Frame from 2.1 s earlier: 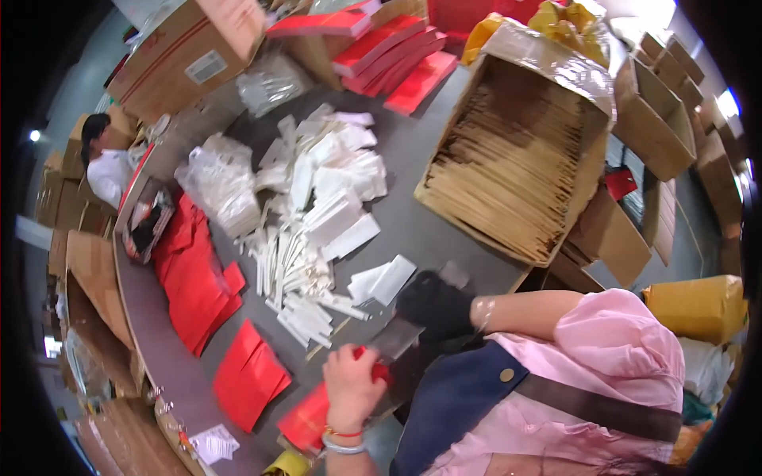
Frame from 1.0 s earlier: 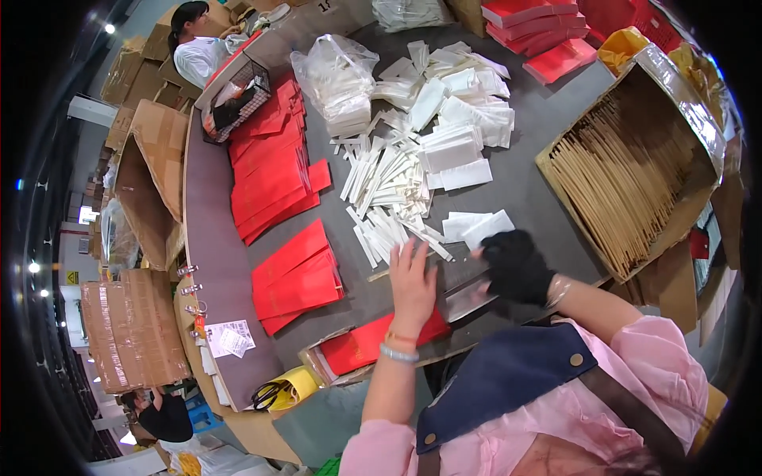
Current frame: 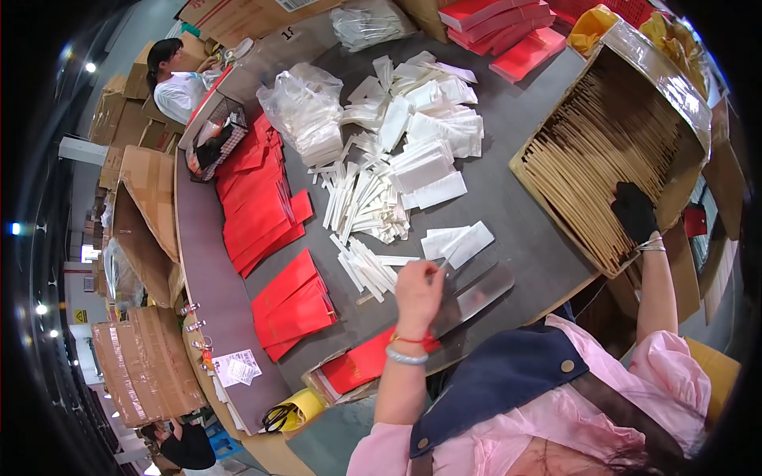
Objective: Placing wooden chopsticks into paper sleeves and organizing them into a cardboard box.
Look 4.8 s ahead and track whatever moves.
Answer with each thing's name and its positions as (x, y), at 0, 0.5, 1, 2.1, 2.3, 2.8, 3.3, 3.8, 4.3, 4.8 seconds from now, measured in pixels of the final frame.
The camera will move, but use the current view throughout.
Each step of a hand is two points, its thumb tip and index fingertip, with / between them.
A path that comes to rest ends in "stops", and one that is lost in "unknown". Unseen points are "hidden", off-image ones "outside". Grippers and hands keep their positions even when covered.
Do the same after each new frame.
red paper sleeve: (363, 359) (363, 359) (371, 359) (277, 292) stops
pair of wooden chopsticks: hidden hidden hidden hidden hidden hidden hidden (545, 196) (472, 277) (471, 295)
folded white napkin: (469, 244) (476, 275) (466, 305) hidden hidden hidden hidden hidden hidden hidden
folded white napkin: hidden (455, 240) (455, 240) (455, 240) (455, 240) (455, 240) (451, 240) (458, 267) (469, 300) (465, 299)
left hand: (440, 271)/(431, 269) (462, 293)/(449, 285) (442, 341)/(426, 313) (432, 324)/(388, 309) unknown
right hand: (614, 200)/(618, 191) (625, 195)/(628, 183) (503, 290)/(494, 283) (498, 305)/(490, 267) (494, 314)/(482, 277) (545, 237)/(547, 210) (615, 200)/(618, 191) (594, 209)/(592, 199) (519, 268)/(512, 262) (489, 280)/(492, 273)

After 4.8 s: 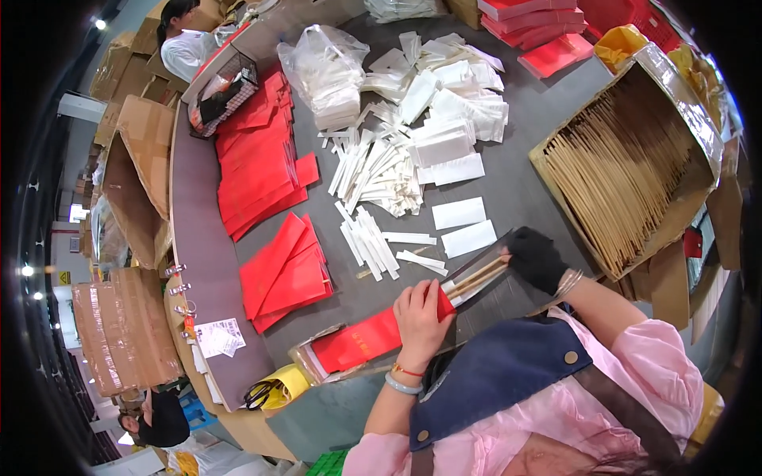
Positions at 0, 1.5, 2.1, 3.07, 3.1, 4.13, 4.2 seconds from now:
long metal guide blade: (482, 271) (466, 290) (496, 277) (496, 277) (496, 277) (489, 258) (488, 259)
red paper sleeve: (369, 337) (302, 299) stops
red paper sleeve: hidden (359, 338) (364, 337) (364, 337) (364, 337) (324, 307) (312, 281)
pair of wooden chopsticks: hidden hidden hidden (493, 249) (481, 259) hidden hidden
folded white napkin: (469, 239) (469, 239) (469, 239) (477, 284) (473, 285) hidden hidden
left hand: (450, 315)/(439, 282) (437, 306)/(391, 285) (428, 254)/(426, 247) (455, 296)/(449, 281) (452, 299)/(446, 282) (386, 301)/(390, 286) (369, 295)/(370, 279)
right hand: (494, 266)/(497, 260) (470, 317)/(464, 278) (624, 208)/(628, 197) (546, 243)/(538, 235) (536, 251)/(527, 242) (502, 278)/(508, 241) (501, 281)/(506, 244)

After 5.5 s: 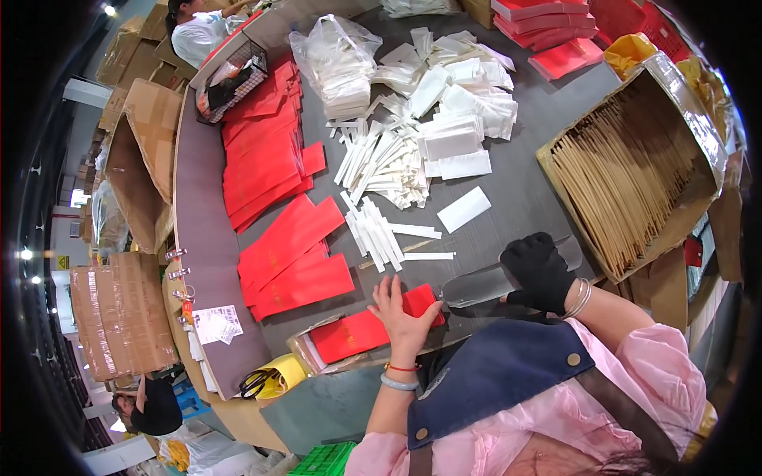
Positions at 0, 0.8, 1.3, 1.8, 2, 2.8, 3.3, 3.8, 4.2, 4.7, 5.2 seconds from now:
long metal guide blade: (498, 278) (470, 289) (501, 275) (501, 275) (501, 275) (501, 275) (501, 275) (495, 261) (487, 277) (481, 278) (481, 278)
red paper sleeve: hidden (360, 332) (357, 335) (357, 335) (357, 335) (363, 332) (369, 322) (293, 242) stops
red paper sleeve: hidden hidden hidden hidden hidden hidden hidden (386, 322) (360, 330) (343, 335) (343, 335)
folded white napkin: (463, 209) (463, 209) (463, 209) (456, 206) (470, 233) (464, 285) hidden hidden hidden hidden hidden
right hand: (506, 302)/(506, 261) (473, 316)/(475, 277) (613, 213)/(622, 201) (619, 215)/(623, 211) (633, 212)/(636, 203) (520, 269)/(511, 261) (462, 293)/(456, 264) (505, 280)/(508, 243) (493, 298)/(492, 258) (453, 190)/(448, 139) (463, 169)/(459, 141)

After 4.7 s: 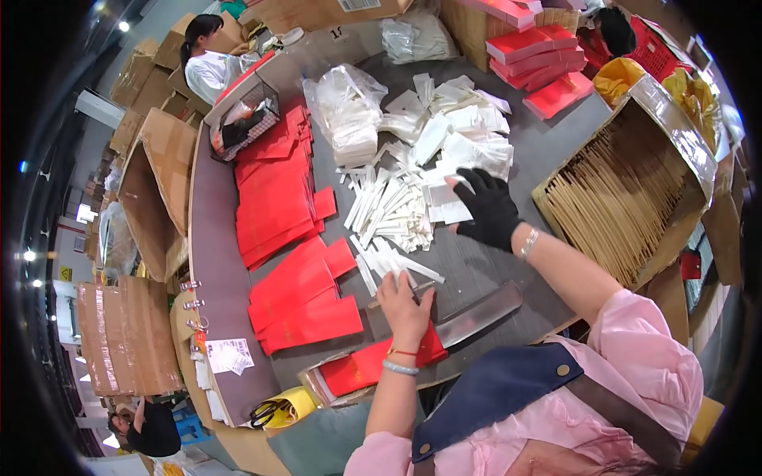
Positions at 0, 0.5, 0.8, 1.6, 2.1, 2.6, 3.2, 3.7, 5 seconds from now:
red paper sleeve: (371, 363) (371, 363) (371, 363) (371, 363) (371, 363) (371, 363) (371, 363) (385, 358) (296, 288)
pair of wooden chopsticks: hidden hidden hidden hidden hidden hidden (495, 270) (475, 315) hidden
stack of white napkins: (446, 186) (457, 193) (474, 249) (480, 255) stops
folded white napkin: hidden hidden hidden hidden hidden (458, 237) (478, 312) (468, 321) hidden
left hand: (428, 292)/(404, 274) (379, 268)/(360, 264) (379, 262)/(369, 264) (402, 274)/(398, 272) (429, 250)/(425, 244) (450, 255)/(443, 254) (471, 328)/(466, 309) (457, 346)/(446, 314) (444, 334)/(399, 313)
right hand: (456, 231)/(451, 183) (465, 211)/(461, 184) (487, 261)/(472, 227) (627, 231)/(631, 218) (625, 227)/(628, 220) (644, 228)/(647, 213) (526, 286)/(521, 279) (507, 302)/(501, 295) (491, 337)/(485, 301)

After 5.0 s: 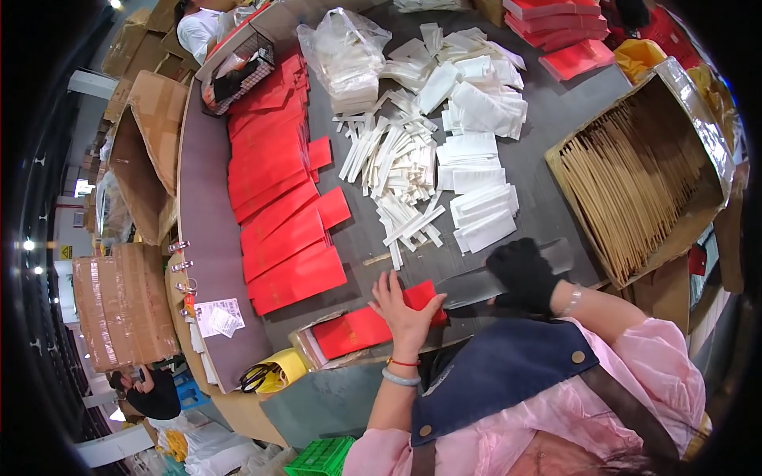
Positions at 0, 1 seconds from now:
long metal guide blade: (482, 283) (497, 272)
left hand: (443, 298)/(396, 273) (472, 246)/(465, 235)
right hand: (492, 304)/(488, 265) (637, 214)/(641, 200)

